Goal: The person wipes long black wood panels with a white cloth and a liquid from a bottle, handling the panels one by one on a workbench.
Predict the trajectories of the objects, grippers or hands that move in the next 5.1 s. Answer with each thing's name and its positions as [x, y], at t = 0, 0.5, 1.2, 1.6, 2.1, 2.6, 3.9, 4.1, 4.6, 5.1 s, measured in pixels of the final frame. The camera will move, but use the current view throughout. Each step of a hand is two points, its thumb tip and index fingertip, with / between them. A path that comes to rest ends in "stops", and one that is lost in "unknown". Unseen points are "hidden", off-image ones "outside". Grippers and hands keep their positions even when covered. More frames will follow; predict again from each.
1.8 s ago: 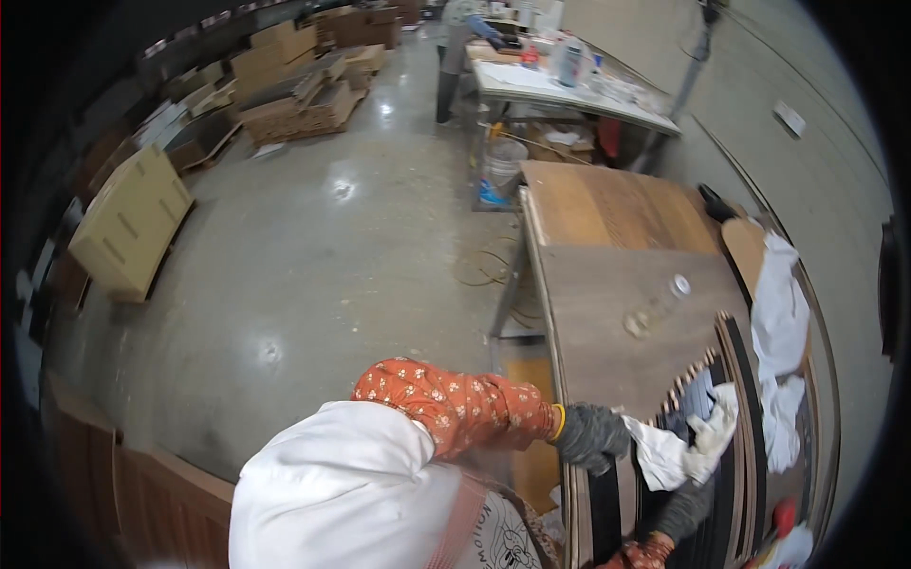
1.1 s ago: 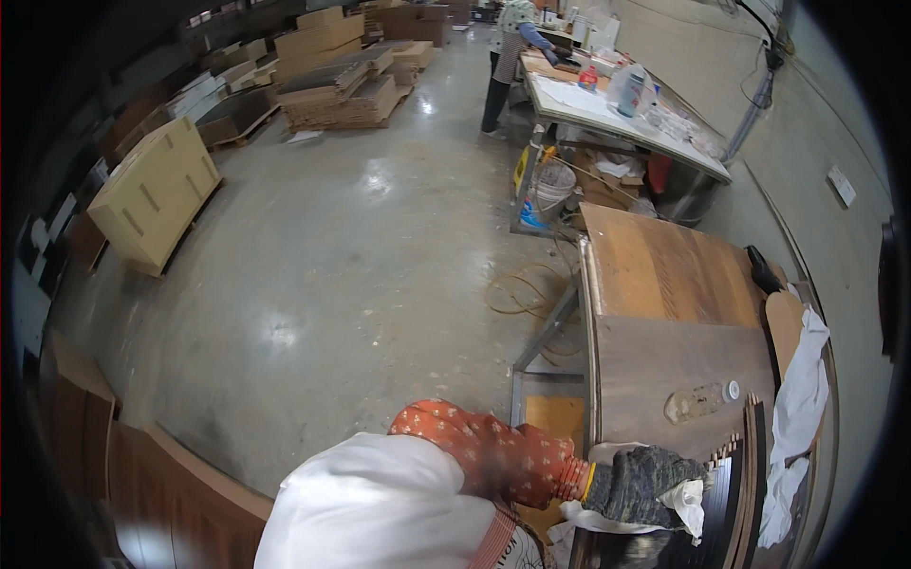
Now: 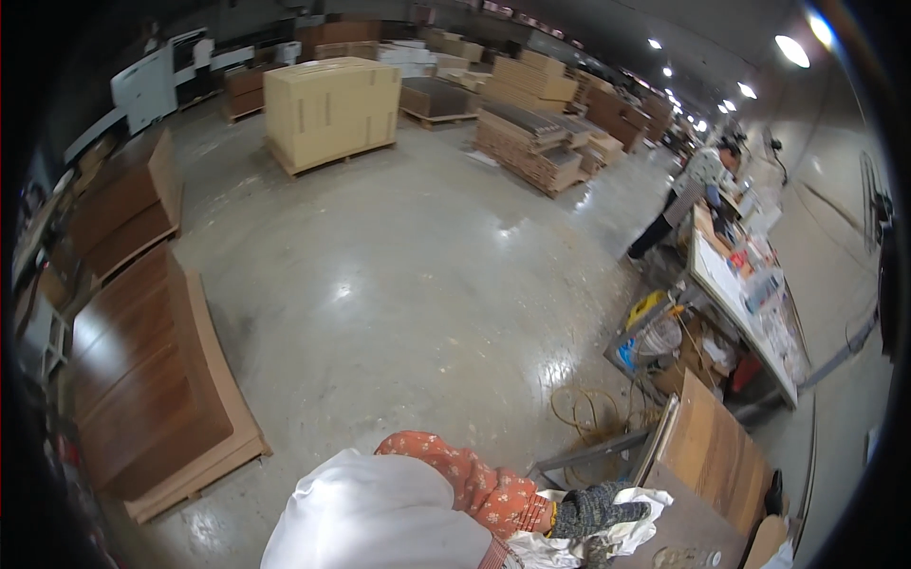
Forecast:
white wiping cloth: [612, 532] [586, 503] [607, 555] [588, 542] outside outside outside outside outside hidden
clear bottle with white cap: [683, 558] [683, 558] [683, 558] [683, 558] [683, 558] [683, 556] [657, 551] outside [683, 551] [684, 563]
left hand: [644, 512]/[660, 505] [593, 473]/[601, 458] [609, 525]/[621, 510] [595, 524]/[606, 511] outside outside/[683, 558] outside outside [653, 564]/[664, 558] outside
right hand: [622, 499]/[645, 491] [607, 465]/[634, 452] [606, 521]/[634, 514] [574, 544]/[604, 539] outside outside outside outside outside unknown

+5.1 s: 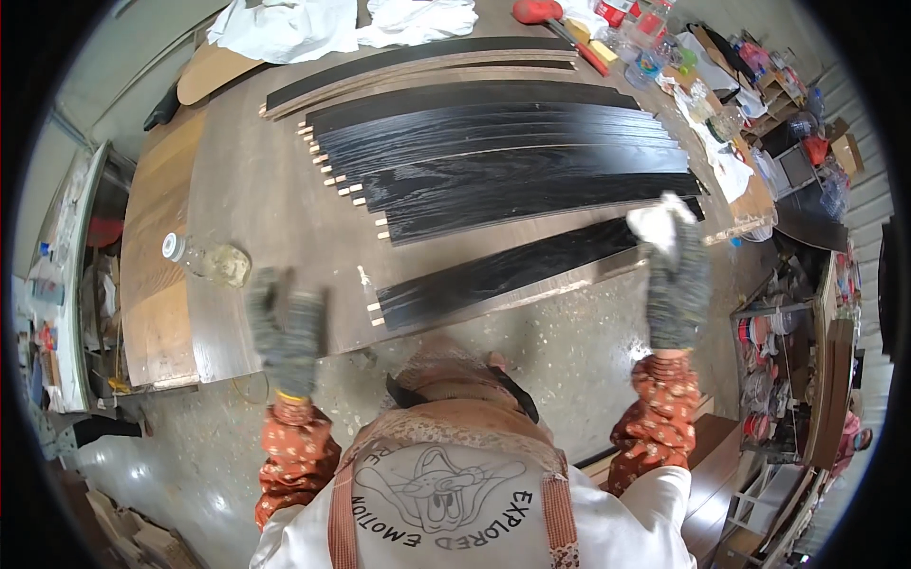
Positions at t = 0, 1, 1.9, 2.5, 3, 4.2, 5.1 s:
white wiping cloth: [658, 223] [633, 228] [632, 216] [670, 213] [574, 243] [626, 215] [427, 233]
clear bottle with white cap: [209, 259] [209, 259] [209, 259] [209, 259] [209, 259] [209, 259] [300, 239]
long black wood panel: [534, 265] [551, 253] [545, 252] [537, 251] [521, 254] [498, 248] [498, 248]
left hand: [306, 299]/[275, 277] [427, 318]/[415, 274] [417, 322]/[400, 279] [414, 323]/[399, 283] [498, 291]/[495, 245] [372, 333]/[342, 308] [324, 237]/[298, 201]
right hand: [644, 246]/[667, 214] [590, 230]/[597, 210] [614, 226]/[626, 200] [642, 209]/[649, 196] [548, 258]/[558, 229] [627, 218]/[628, 199] [408, 265]/[418, 223]

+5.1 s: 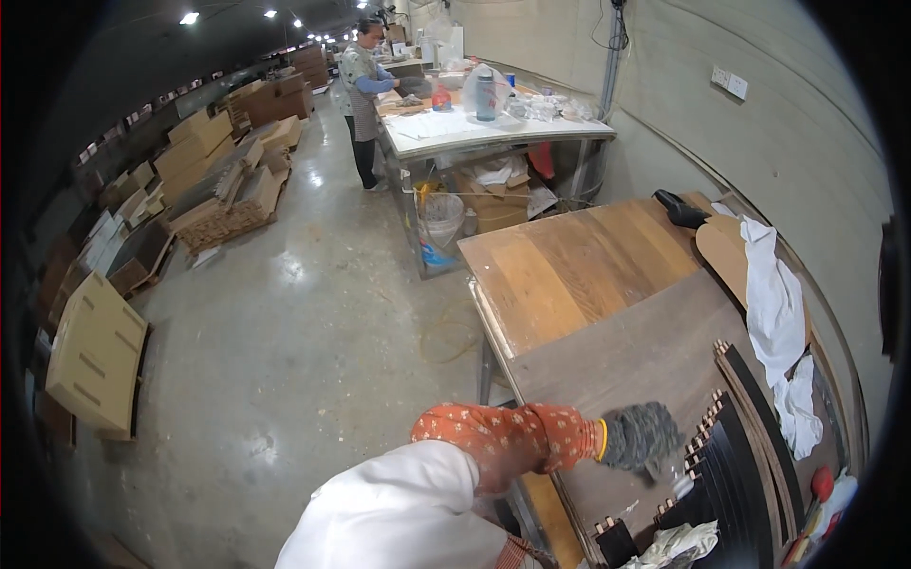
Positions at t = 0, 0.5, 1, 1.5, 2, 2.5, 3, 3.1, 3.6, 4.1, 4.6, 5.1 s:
white wiping cloth: [675, 546] [654, 517] [705, 540] outside [636, 552] [649, 568] [627, 539] [624, 532] [640, 550] outside outside outside
clear bottle with white cap: [659, 455] [649, 479] [633, 363] [647, 386] stops
long black wood panel: [619, 548] [619, 548] [619, 548] [619, 548] outside outside outside outside outside outside outside outside
left hand: [654, 464]/[678, 433] [650, 468]/[673, 452] [633, 397]/[638, 362] [595, 546]/[640, 507] [595, 549]/[636, 507] [596, 550]/[634, 511] [600, 549]/[638, 511] [599, 547]/[637, 509] [603, 548]/[642, 510] [589, 540]/[630, 505] [583, 529]/[626, 506] outside
right hand: [651, 542]/[679, 537] [658, 516]/[688, 509] [723, 560]/[744, 549] outside outside/[646, 553] outside/[649, 564] [619, 556]/[642, 543] [617, 548]/[638, 533] [620, 559]/[649, 546] outside outside outside

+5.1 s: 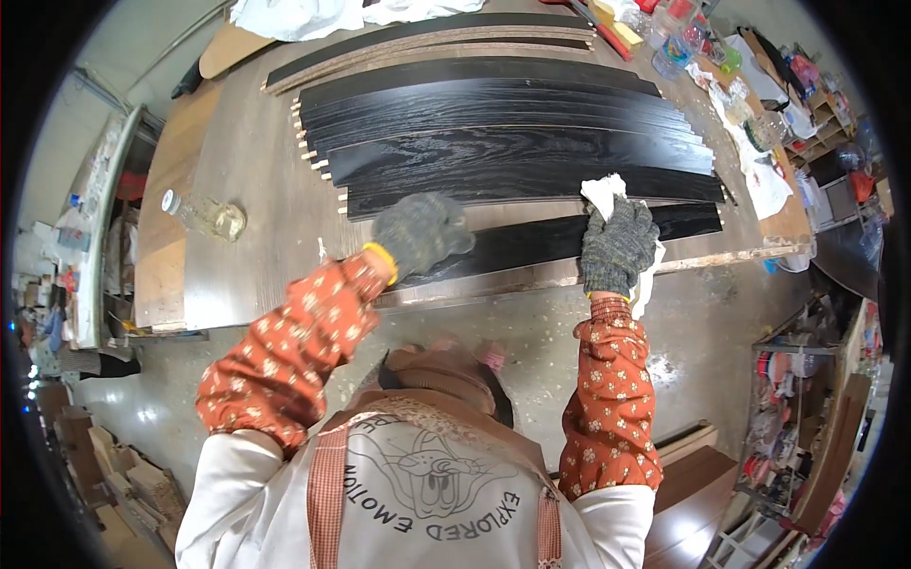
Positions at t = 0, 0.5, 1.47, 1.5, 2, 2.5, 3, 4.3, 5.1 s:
white wiping cloth: [609, 203] [619, 216] hidden hidden hidden [609, 197] hidden [712, 223] [686, 214]
long black wood panel: [530, 243] [496, 243] [413, 252] [408, 251] [410, 246] [467, 242] [523, 252] [659, 230] [595, 96]
left hand: [472, 233]/[463, 228] [490, 216]/[475, 214] [520, 239]/[493, 218] [519, 239]/[493, 218] [522, 243]/[497, 211] [575, 259]/[547, 197] [557, 266]/[546, 239] [549, 280]/[534, 216] [479, 169]/[475, 150]
right hand: [598, 211]/[619, 198] [598, 205]/[611, 190] [411, 506]/[390, 480] [406, 499]/[384, 472] [412, 311]/[409, 269] [613, 199]/[627, 175] [724, 202]/[727, 194] [710, 239]/[720, 226] [674, 224]/[688, 204]

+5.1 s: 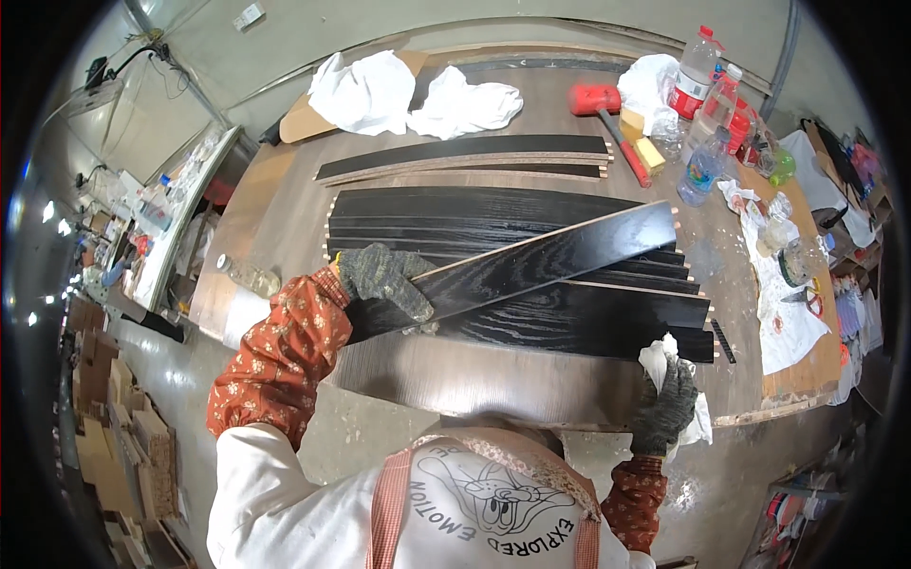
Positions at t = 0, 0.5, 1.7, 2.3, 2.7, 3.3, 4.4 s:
white wiping cloth: [666, 370] [692, 379] [648, 367] [647, 383] [395, 378] [329, 366] [302, 391]
long black wood panel: [477, 280] [510, 291] [569, 396] [494, 387] [432, 372] stops
left hand: [418, 315]/[431, 293] [462, 325]/[494, 306] [510, 412]/[520, 367] [357, 379]/[353, 329] [257, 325]/[256, 304] [257, 326]/[264, 308] [288, 334]/[288, 320]
right hand: [648, 379]/[672, 358] [681, 388]/[702, 385] [665, 393]/[680, 371] [624, 394]/[649, 383] [404, 376]/[417, 355] [335, 388]/[338, 356] [323, 400]/[326, 369]

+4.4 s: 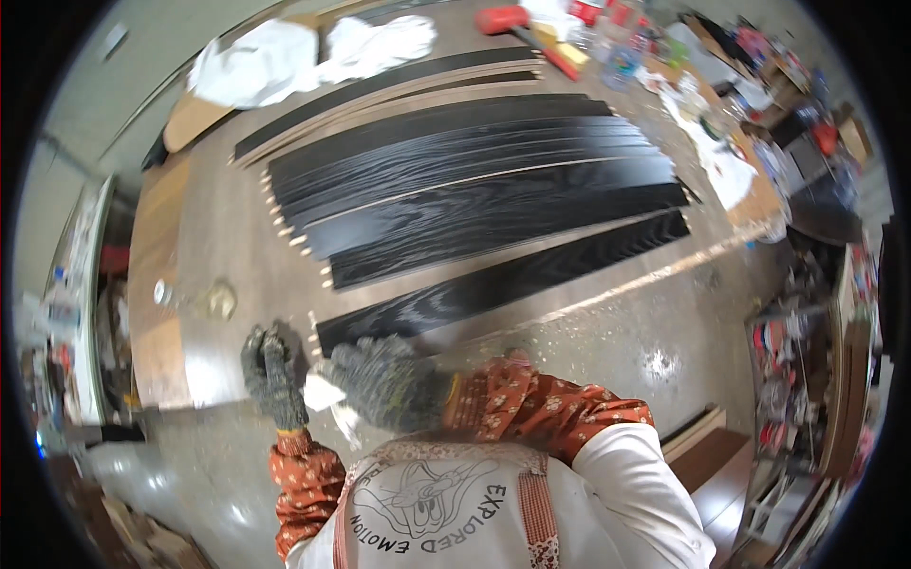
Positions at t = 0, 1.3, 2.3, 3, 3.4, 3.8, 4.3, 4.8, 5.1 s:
white wiping cloth: [330, 398] [692, 255] [683, 269] [687, 271] [690, 274] [686, 271] [687, 272] [688, 255] [694, 268]
long black wood panel: [505, 283] [440, 138] [417, 93] [406, 73] [395, 77] [411, 83] [393, 81] stops
long black wood panel: [377, 83] [377, 83] [377, 83] [377, 83] [377, 83] [377, 83] [414, 120] [389, 102] [387, 95]
left hand: [276, 340]/[267, 324] [439, 153]/[422, 136] [425, 114]/[423, 68] [405, 91]/[391, 63] [405, 84]/[390, 66] [411, 84]/[399, 69] [411, 112]/[390, 102] [416, 81]/[389, 97] [420, 81]/[406, 59]
right hand: [360, 395]/[345, 357] [703, 255]/[705, 259] [681, 282]/[698, 278] [684, 280]/[698, 279] [688, 281]/[700, 282] [685, 282]/[699, 279] [686, 279]/[702, 281] [675, 263]/[699, 252] [685, 264]/[705, 263]

